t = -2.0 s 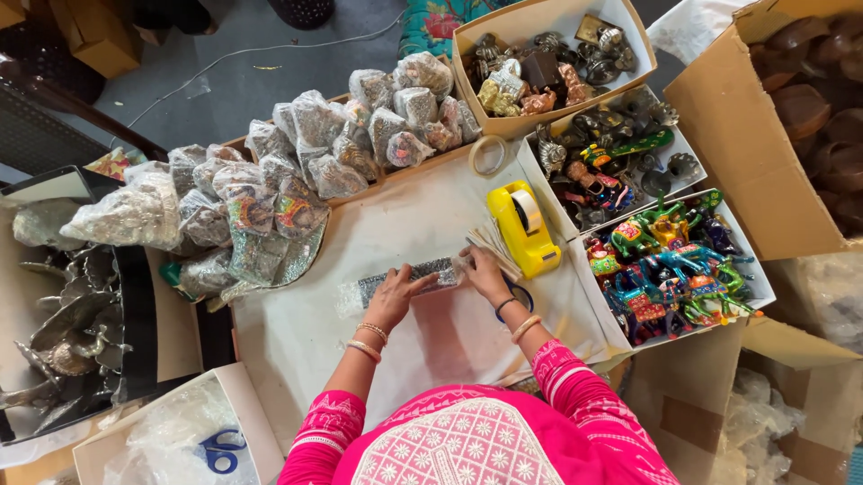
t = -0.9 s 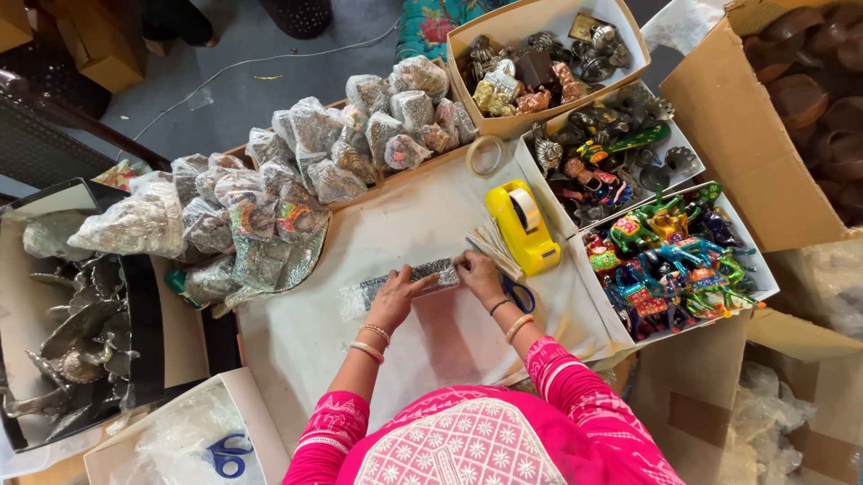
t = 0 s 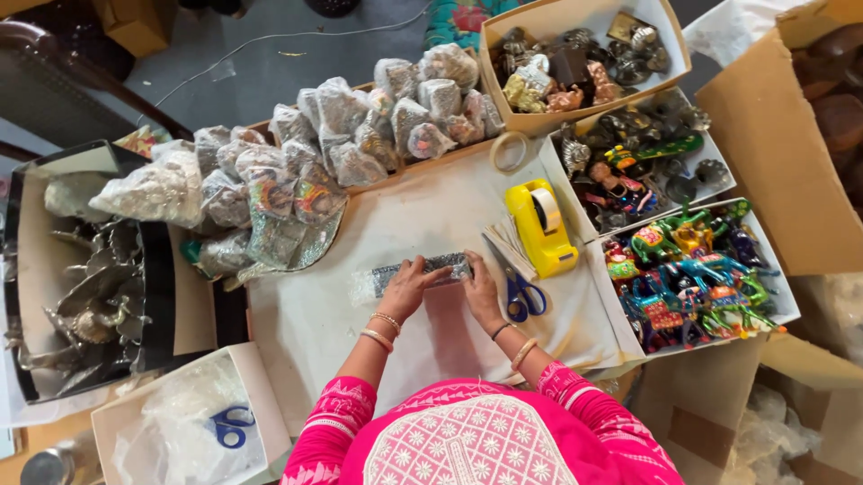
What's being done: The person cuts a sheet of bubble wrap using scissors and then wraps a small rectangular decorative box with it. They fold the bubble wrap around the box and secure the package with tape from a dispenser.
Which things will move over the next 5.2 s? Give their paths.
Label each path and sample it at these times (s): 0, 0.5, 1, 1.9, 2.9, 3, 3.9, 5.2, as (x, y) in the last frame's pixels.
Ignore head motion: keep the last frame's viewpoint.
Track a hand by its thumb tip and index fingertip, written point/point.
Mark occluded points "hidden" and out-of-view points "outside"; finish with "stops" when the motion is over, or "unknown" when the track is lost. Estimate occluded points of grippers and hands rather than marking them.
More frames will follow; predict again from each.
left hand: (421, 281)/(452, 267) (416, 284)/(448, 269) (413, 284)/(446, 270) (407, 297)/(417, 277) (403, 303)/(414, 277) stops
right hand: (462, 274)/(466, 251) (458, 270)/(470, 255) (451, 271)/(465, 258) (447, 271)/(462, 257) (578, 237)/(576, 233) (571, 236)/(573, 236) (576, 257)/(589, 247) (575, 257)/(575, 257)

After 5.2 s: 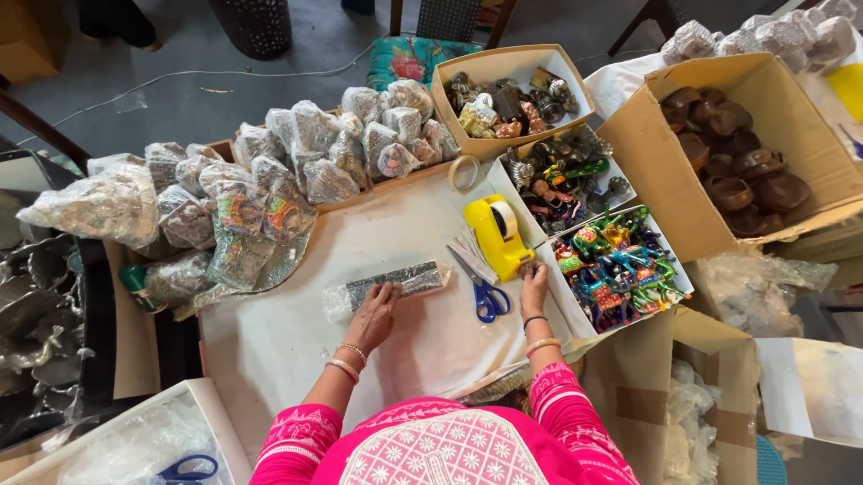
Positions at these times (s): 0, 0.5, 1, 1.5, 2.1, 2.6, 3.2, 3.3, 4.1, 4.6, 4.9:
small rectangular decorative box in bubble wrap: (391, 286) (390, 284) (390, 284) (389, 282) (389, 282) (388, 283) (392, 281) (394, 280) (411, 259) stops
left hand: (386, 315)/(400, 283) (385, 315)/(399, 284) (384, 312)/(399, 282) (386, 313)/(397, 279) (385, 313)/(393, 280) (385, 307)/(394, 277) (395, 282)/(389, 261) (404, 297)/(395, 257) (406, 259)/(394, 240) (407, 255)/(397, 244) (405, 252)/(390, 248)
right hand: (528, 262)/(528, 262) (529, 263)/(533, 260) (514, 278)/(517, 276) (420, 276)/(421, 276) (400, 275)/(405, 266) (412, 278)/(406, 268) (446, 284)/(451, 284) (435, 292)/(440, 293) (416, 269)/(417, 240) (419, 255)/(424, 243) (415, 250)/(420, 237)

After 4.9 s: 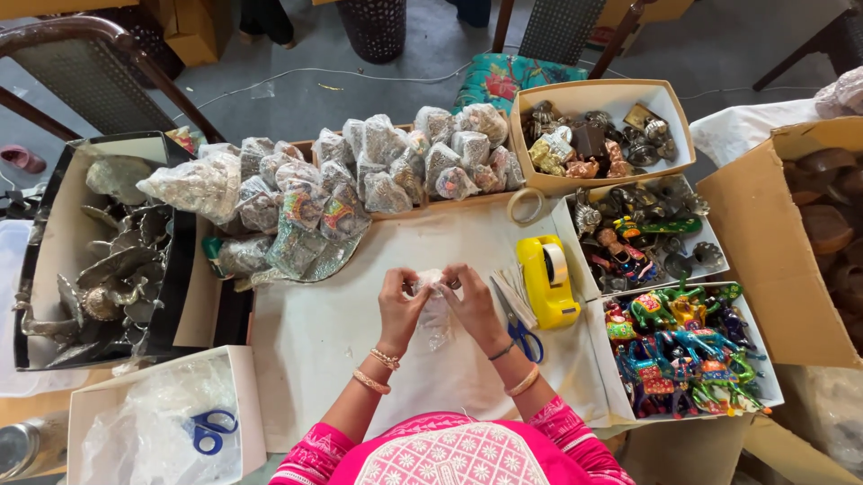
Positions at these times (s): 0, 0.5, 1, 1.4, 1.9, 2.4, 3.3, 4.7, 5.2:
small rectangular decorative box in bubble wrap: (430, 294) (431, 296) (432, 296) (432, 296) (438, 298) (435, 303) (439, 308) stops
left hand: (431, 286)/(416, 278) (427, 296)/(426, 288) (428, 292)/(420, 281) (428, 292)/(418, 279) (430, 295)/(429, 287) (432, 308)/(432, 298) (429, 316)/(441, 298) (409, 319)/(435, 301) (408, 319)/(437, 300)
right hand: (442, 285)/(450, 273) (437, 293)/(424, 274) (441, 291)/(431, 271) (439, 292)/(433, 272) (438, 294)/(430, 276) (443, 299)/(440, 292) (443, 312)/(448, 304) (571, 300)/(576, 299) (576, 298)/(584, 295)

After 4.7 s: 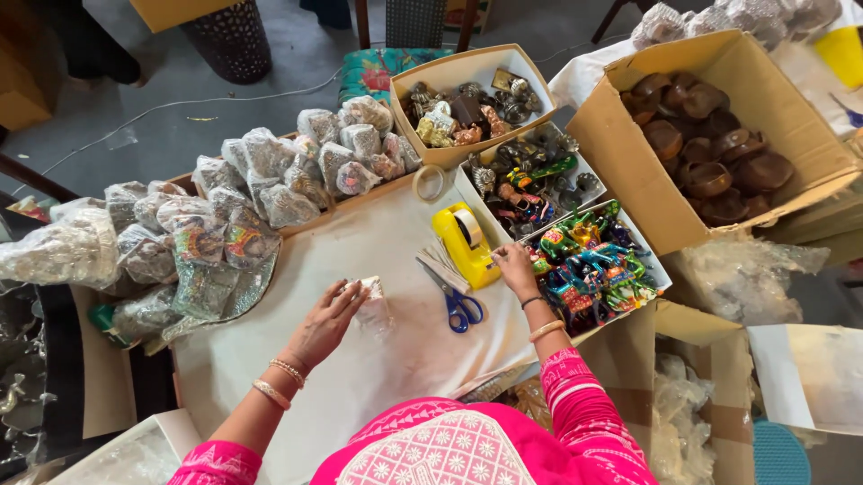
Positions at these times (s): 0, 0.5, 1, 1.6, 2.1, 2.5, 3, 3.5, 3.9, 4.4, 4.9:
right hand: (492, 256)/(497, 253) (497, 254)/(503, 249) (500, 263)/(505, 261) (502, 265)/(503, 266) (497, 268)/(498, 267) (497, 265)/(498, 264) (497, 264)/(499, 263) (493, 281)/(497, 282) (421, 278)/(423, 276) (368, 278)/(373, 274) (369, 287)/(376, 270)

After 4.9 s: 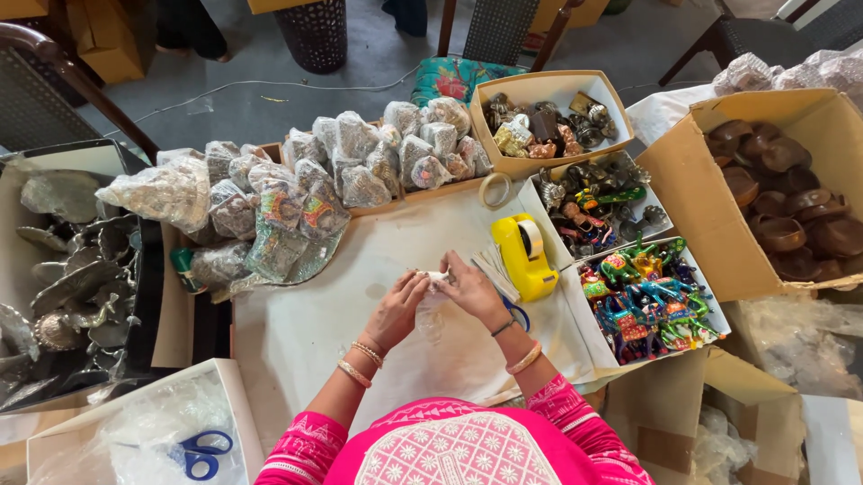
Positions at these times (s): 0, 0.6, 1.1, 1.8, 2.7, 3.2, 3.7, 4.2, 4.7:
right hand: (436, 282)/(446, 267) (438, 276)/(447, 268) (442, 274)/(445, 267) (449, 292)/(450, 281) (547, 266)/(551, 266) (550, 268)/(552, 267) (549, 287)/(554, 285) (537, 306)/(541, 305) (443, 287)/(447, 286)

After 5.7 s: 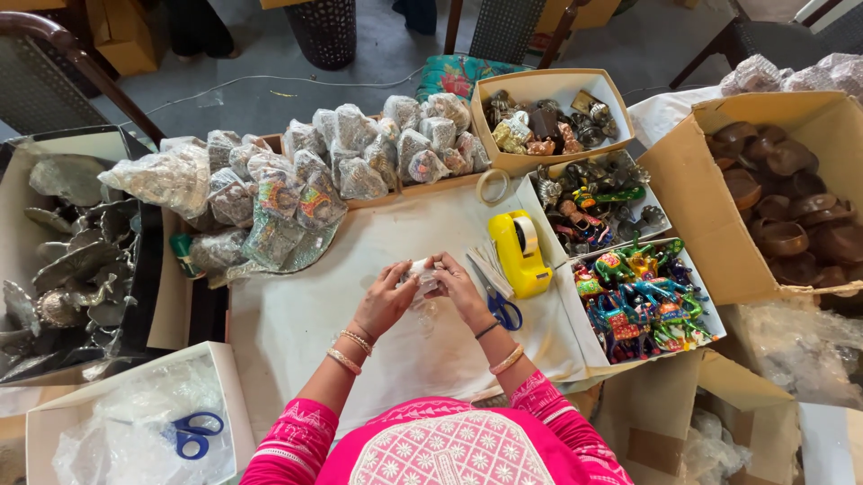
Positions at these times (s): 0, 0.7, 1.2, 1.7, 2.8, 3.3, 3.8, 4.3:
small rectangular decorative box in bubble wrap: (425, 278) (418, 283) (392, 290) (387, 273) (374, 277) (379, 275) stops
left hand: (412, 291)/(416, 277) (421, 288)/(416, 254) (346, 295)/(344, 282) (375, 297)/(360, 260) (381, 281)/(367, 263) (386, 275)/(374, 266) (380, 266)/(367, 262) (363, 253)/(371, 251)
right hand: (434, 272)/(428, 265) (433, 286)/(433, 260) (424, 300)/(420, 288) (391, 286)/(392, 260) (387, 266)/(384, 258) (391, 253)/(389, 248) (392, 272)/(392, 261) (394, 265)/(385, 255)

